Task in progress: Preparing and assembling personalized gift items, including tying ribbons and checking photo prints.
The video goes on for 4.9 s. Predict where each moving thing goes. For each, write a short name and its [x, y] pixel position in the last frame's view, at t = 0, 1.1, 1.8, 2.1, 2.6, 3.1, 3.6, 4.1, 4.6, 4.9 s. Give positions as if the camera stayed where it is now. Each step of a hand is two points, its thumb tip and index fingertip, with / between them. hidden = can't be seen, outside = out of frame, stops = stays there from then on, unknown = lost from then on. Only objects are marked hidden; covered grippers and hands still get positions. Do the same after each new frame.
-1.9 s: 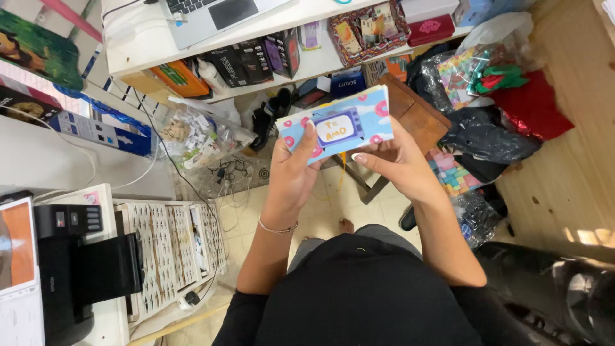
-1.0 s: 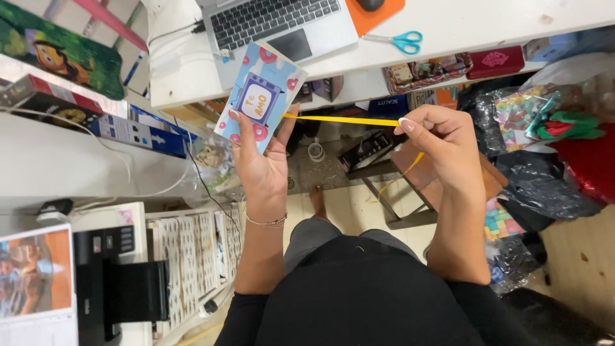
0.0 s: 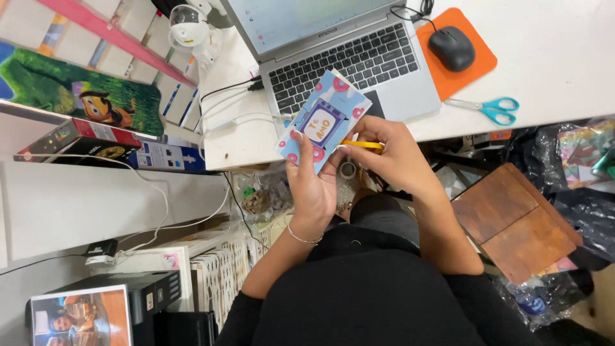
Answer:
blue "Te Amo" card booklet: [324, 122] [249, 69] [297, 54] [367, 82] [330, 70] [244, 40] [434, 101] [389, 25] [432, 26] [457, 44]
yellow ribbon: [363, 144] [395, 81] [401, 71] [385, 80] [394, 82] [444, 48] [428, 154] [463, 67] [488, 93] [508, 86]
left hand: [296, 133]/[311, 122] [236, 82]/[233, 76] [275, 69]/[282, 57] [345, 59]/[370, 54] [310, 64]/[325, 63] [232, 55]/[234, 44] [412, 84]/[424, 88] [369, 20]/[383, 20] [408, 30]/[416, 24] [438, 39]/[443, 41]
right hand: [345, 151]/[343, 140] [464, 62]/[461, 67] [440, 38]/[438, 50] [393, 61]/[389, 71] [413, 70]/[413, 82] [559, 19]/[555, 43] [446, 68]/[444, 79] [505, 65]/[504, 73] [536, 82]/[526, 91] [588, 52]/[579, 71]

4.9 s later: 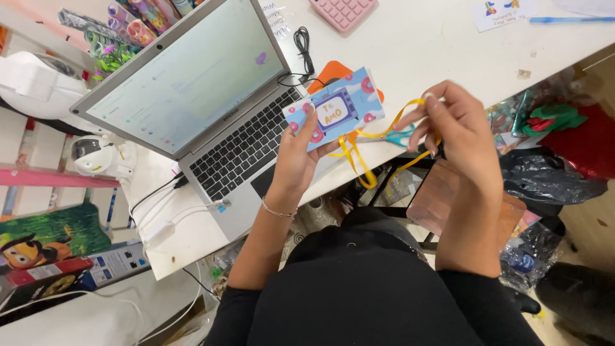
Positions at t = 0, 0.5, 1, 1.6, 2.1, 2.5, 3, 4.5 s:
blue "Te Amo" card booklet: [333, 109] [344, 3] outside [389, 17] outside [337, 6] [268, 53] [244, 103]
yellow ribbon: [394, 123] [416, 67] [439, 7] [396, 63] stops
white illustrated card: [504, 12] [504, 12] [504, 12] [504, 12] [465, 33] [444, 36] [438, 36] [327, 120]
left hand: [314, 112]/[323, 107] [319, 6]/[334, 3] outside [381, 5]/[377, 23] outside outside/[330, 14] [251, 60]/[260, 62] [228, 114]/[243, 118]

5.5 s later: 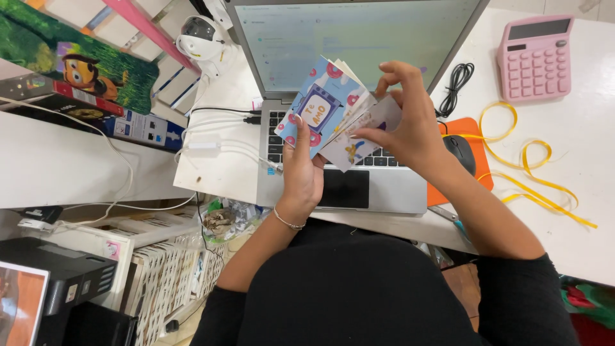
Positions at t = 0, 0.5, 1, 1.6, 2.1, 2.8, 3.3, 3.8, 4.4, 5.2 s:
blue "Te Amo" card booklet: [321, 106] [332, 101] [332, 88] [322, 116] [338, 120] [384, 135] [400, 146] [413, 152] [416, 189] [424, 203]
white illustrated card: [361, 135] [365, 146] [367, 149] [393, 165] [381, 159] [414, 165] [448, 153] hidden hidden hidden
left hand: [298, 119]/[312, 111] [308, 108]/[325, 116] [309, 91]/[323, 96] [317, 118]/[300, 104] [330, 123]/[317, 109] [378, 136]/[369, 125] [399, 150]/[383, 125] [405, 153]/[384, 114] [407, 194]/[409, 179] [410, 205]/[410, 188]
right hand: [354, 130]/[380, 74] [372, 144]/[363, 100] [378, 148]/[366, 138] [403, 162]/[391, 147] [384, 160]/[380, 140] [410, 151]/[416, 130] [461, 133]/[444, 128] [418, 156]/[434, 134] [415, 197]/[432, 169] [422, 210]/[432, 200]

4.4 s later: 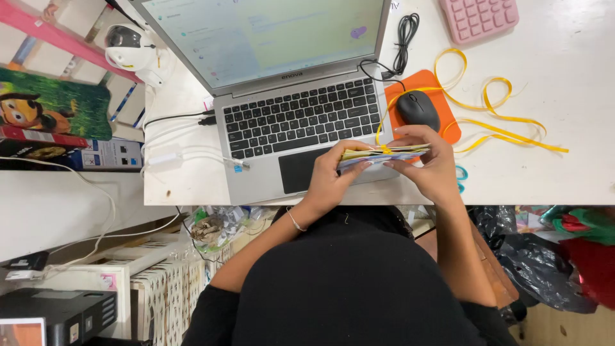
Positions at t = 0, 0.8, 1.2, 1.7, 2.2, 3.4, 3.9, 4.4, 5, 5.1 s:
blue "Te Amo" card booklet: [383, 156] [394, 169] [434, 190] outside [387, 179] [381, 214] [392, 251] outside outside outside
yellow ribbon: [488, 109] [488, 109] [486, 113] [420, 131] [462, 130] [381, 165] [404, 199] [371, 273] outside outside
left hand: [375, 164]/[373, 147] [380, 174]/[376, 156] [408, 162]/[439, 166] [330, 91]/[328, 110] [391, 154]/[396, 157] [394, 179]/[401, 173] [416, 247]/[425, 241] outside/[374, 316] outside outside
right hand: [385, 165]/[395, 132] [395, 175]/[402, 164] [437, 194]/[454, 184] outside [401, 186]/[403, 163] [395, 211]/[394, 187] [398, 259]/[409, 240] outside outside outside

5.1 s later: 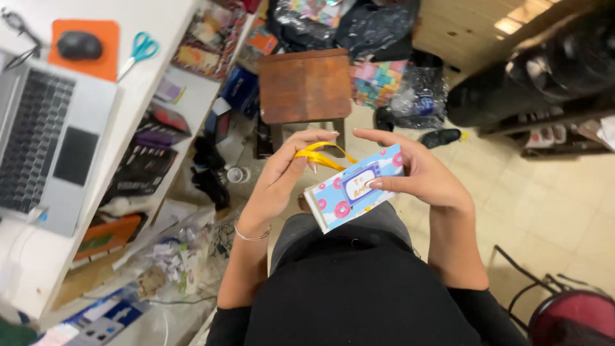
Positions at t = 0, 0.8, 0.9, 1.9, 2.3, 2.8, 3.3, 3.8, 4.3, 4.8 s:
blue "Te Amo" card booklet: [355, 186] outside outside outside outside outside outside outside outside hidden
yellow ribbon: [320, 155] outside outside outside outside outside outside outside outside hidden
left hand: [307, 156]/[318, 171] outside outside outside outside outside outside outside outside outside
right hand: [366, 187]/[353, 134] outside outside outside outside outside outside outside outside outside

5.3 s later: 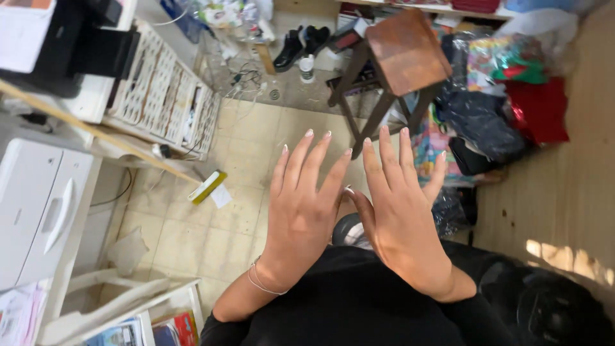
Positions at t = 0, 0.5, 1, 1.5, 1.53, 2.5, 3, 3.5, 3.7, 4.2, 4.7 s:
teal-handled scissors: hidden outside outside outside outside outside outside outside outside [327, 169] [387, 343]
left hand: [358, 187]/[349, 155] [239, 46]/[230, 6] outside outside outside outside outside outside outside [343, 175]/[333, 176] outside
right hand: [352, 188]/[364, 143] [246, 47]/[235, 1] outside outside outside outside outside outside outside [321, 156]/[329, 179] [378, 326]/[377, 333]

